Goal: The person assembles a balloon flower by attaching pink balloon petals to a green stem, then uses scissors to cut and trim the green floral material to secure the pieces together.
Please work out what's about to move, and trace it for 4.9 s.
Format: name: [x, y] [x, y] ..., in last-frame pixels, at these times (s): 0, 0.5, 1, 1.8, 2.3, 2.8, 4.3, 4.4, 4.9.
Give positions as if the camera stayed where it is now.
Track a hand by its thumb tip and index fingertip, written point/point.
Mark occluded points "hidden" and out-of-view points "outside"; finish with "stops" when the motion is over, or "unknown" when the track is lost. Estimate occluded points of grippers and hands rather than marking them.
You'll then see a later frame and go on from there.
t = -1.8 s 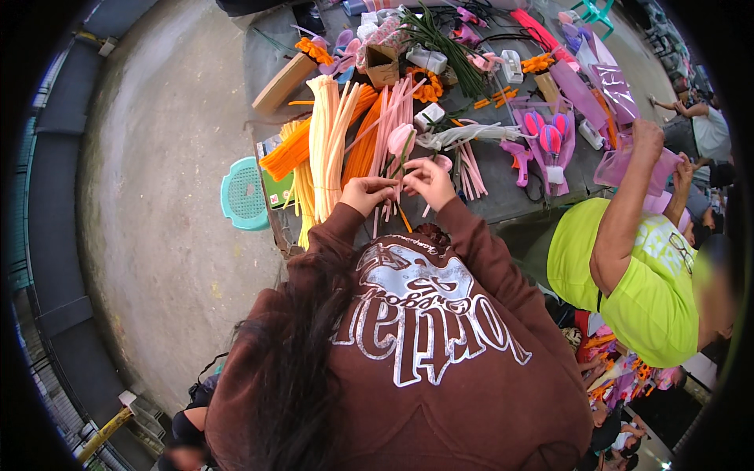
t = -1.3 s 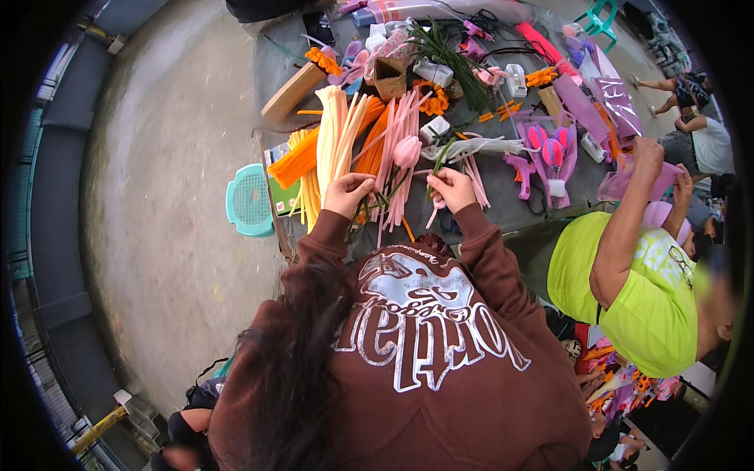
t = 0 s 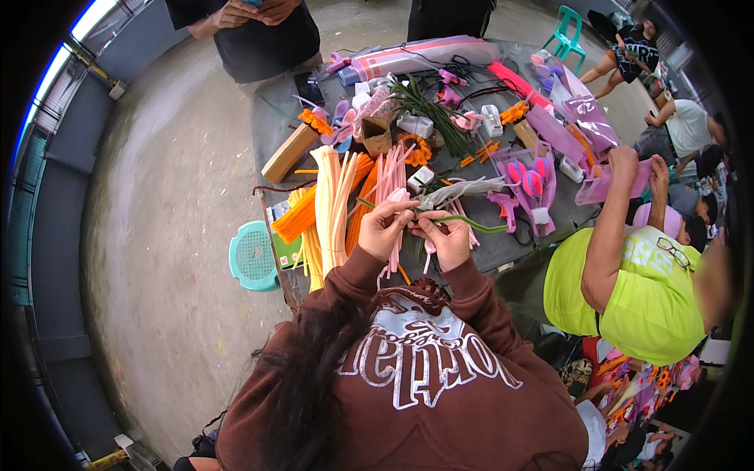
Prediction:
green pipe cleaner bunch: [424, 215] [416, 222] [424, 234] [429, 223] [438, 216] [437, 211] [447, 220] [446, 224] [442, 214]
left hand: [409, 215]/[414, 205] [408, 225]/[414, 215] [422, 258]/[429, 256] [415, 242]/[410, 240] [419, 242]/[418, 245] [420, 238]/[419, 240] [430, 251]/[425, 248] [428, 253]/[424, 250] [423, 248]/[413, 234]
right hand: [424, 220]/[421, 216] [421, 227]/[426, 224] [422, 234]/[407, 235] [427, 216]/[420, 220] [440, 206]/[430, 212] [434, 204]/[426, 211] [461, 176]/[448, 191] [463, 172]/[455, 202] [477, 158]/[460, 192]

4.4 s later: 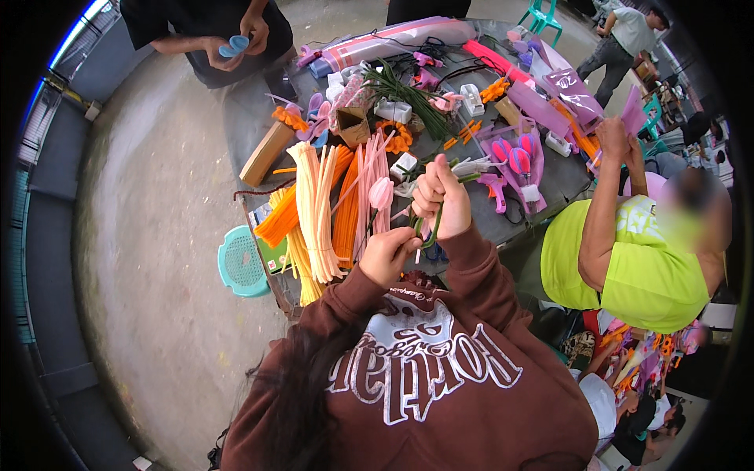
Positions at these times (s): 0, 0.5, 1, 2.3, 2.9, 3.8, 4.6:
green pipe cleaner bunch: [434, 212] [428, 202] [425, 201] [409, 179] [414, 195] [397, 186] [386, 191]
left hand: [417, 244]/[414, 241] [412, 240]/[400, 226] [404, 228]/[398, 207] [384, 217]/[378, 213] [390, 222]/[390, 215] [386, 214]/[390, 224] [380, 216]/[390, 228]
right hand: [447, 156]/[441, 188] [460, 140]/[445, 177] [471, 131]/[453, 169] [413, 160]/[398, 172] [431, 137]/[427, 166] [415, 115]/[415, 151] [401, 199]/[396, 178]

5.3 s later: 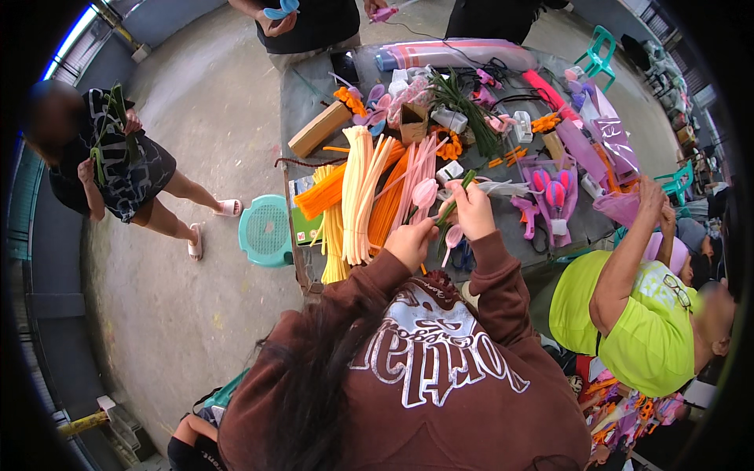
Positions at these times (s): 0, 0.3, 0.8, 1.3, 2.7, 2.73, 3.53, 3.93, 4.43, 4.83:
green pipe cleaner bunch: [454, 201] [454, 209] [431, 208] [351, 218] [389, 202] [390, 200] [347, 208] [368, 208] [365, 215] [352, 216]
pink tulip on a stem: [424, 194] [424, 194] [424, 194] [424, 194] [424, 194] [424, 194] [394, 137] [406, 165] [399, 181] [400, 188]
dark green leaf: hidden hidden hidden [452, 216] [441, 169] [442, 167] [431, 168] [418, 134] [423, 137] [419, 147]
left hand: [432, 230]/[430, 234] [439, 233]/[437, 242] [418, 230]/[421, 244] [348, 235]/[362, 242] [393, 231]/[383, 226] [394, 231]/[384, 226] [408, 207]/[385, 216] [415, 215]/[393, 222] [409, 227]/[388, 233] [395, 226]/[380, 231]
right hand: [456, 184]/[447, 188] [468, 176]/[451, 183] [453, 180]/[439, 183] [442, 236]/[444, 235] [446, 203]/[441, 192] [445, 201]/[441, 191] [431, 202]/[429, 191] [421, 183]/[418, 170] [413, 182]/[415, 168] [420, 191]/[417, 179]

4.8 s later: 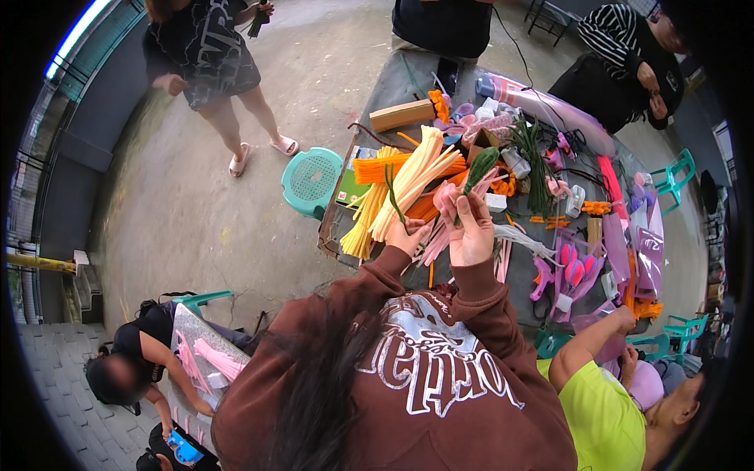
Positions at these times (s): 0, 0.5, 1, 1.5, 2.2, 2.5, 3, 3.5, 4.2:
green pipe cleaner bunch: [395, 200] [410, 139] [424, 147] [404, 193] [412, 227] [444, 232] [449, 234] [445, 234] [448, 243]
dark green leaf: [481, 167] [458, 189] [469, 195] [474, 202] [472, 209] stops
long green pipe cleaner bunch: hidden hidden hidden hidden hidden [243, 114] [243, 114] [243, 114] [434, 129]
left hand: [427, 227]/[412, 225] [460, 193]/[428, 176] [469, 198]/[441, 176] [418, 210]/[429, 229] [414, 239]/[417, 254] [430, 257]/[431, 273] [420, 250]/[427, 265] [412, 250]/[419, 266] [410, 134]/[414, 133]
right hand: [464, 202]/[466, 192] [455, 233]/[453, 223] [462, 239]/[459, 229] [468, 235]/[464, 231] [450, 238]/[445, 231] [434, 242]/[423, 242] [452, 231]/[442, 229] [439, 236]/[433, 234] [450, 240]/[446, 239]

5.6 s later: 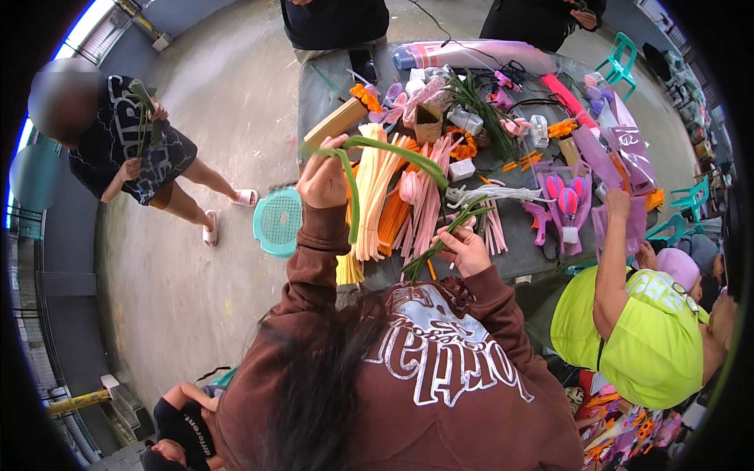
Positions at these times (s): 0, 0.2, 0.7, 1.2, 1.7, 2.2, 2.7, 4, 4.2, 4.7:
green pipe cleaner bunch: [449, 234] [448, 240] [443, 244] [441, 247] [441, 245] [441, 250] [447, 235] [456, 223] [449, 241] [461, 246]
long green pipe cleaner bunch: [359, 145] [323, 144] [355, 171] [360, 157] [287, 145] [365, 169] [366, 191] stops
dark brown pipe cleaner: hidden hidden hidden [342, 172] [344, 187] [344, 187] [344, 187] [344, 187] hidden hidden
left hand: [340, 152]/[343, 148] [322, 157]/[323, 150] [375, 199]/[362, 186] [386, 197]/[363, 179] [293, 188]/[299, 162] [378, 200]/[375, 180] [425, 247]/[425, 227] [422, 240]/[424, 234] [366, 160]/[365, 149] [362, 132]/[361, 115]
right hand: [446, 235]/[441, 233] [447, 241]/[442, 239] [442, 244]/[437, 242] [440, 247]/[435, 245] [440, 244]/[435, 243] [443, 245]/[437, 243] [447, 235]/[442, 230] [456, 218]/[450, 218] [457, 227]/[452, 225] [469, 235]/[464, 233]

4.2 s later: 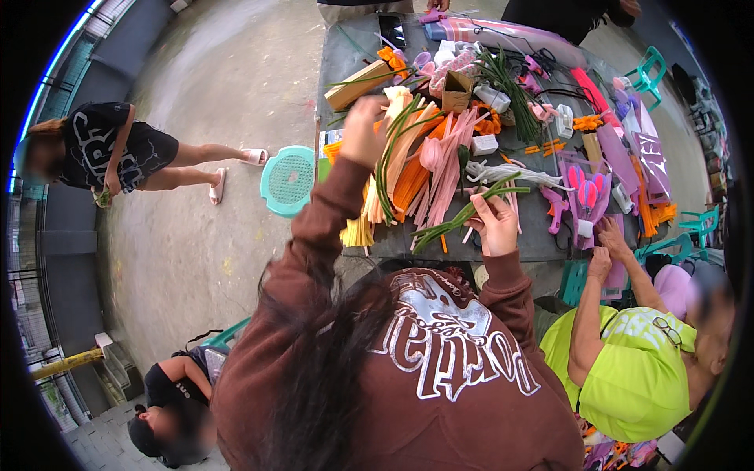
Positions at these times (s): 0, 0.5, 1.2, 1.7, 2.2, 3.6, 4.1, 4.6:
green pipe cleaner bunch: [468, 212] [478, 219] [476, 214] [464, 213] [473, 196] [476, 196] [489, 184] [492, 201]
green pipe cleaner bunch: [360, 81] [358, 83] [355, 84] [390, 126] [383, 142] stops
left hand: [388, 119]/[389, 107] [381, 95]/[382, 79] [373, 80]/[367, 82] [394, 145]/[381, 126] [446, 213]/[450, 204] [451, 226]/[465, 219] [455, 206]/[459, 221] [461, 227]/[463, 231]
right hand: [478, 198]/[472, 196] [488, 208]/[482, 206] [487, 201]/[481, 200] [473, 200]/[468, 198] [480, 191]/[475, 189] [487, 183]/[482, 176] [472, 196]/[475, 178] [472, 207]/[471, 204]

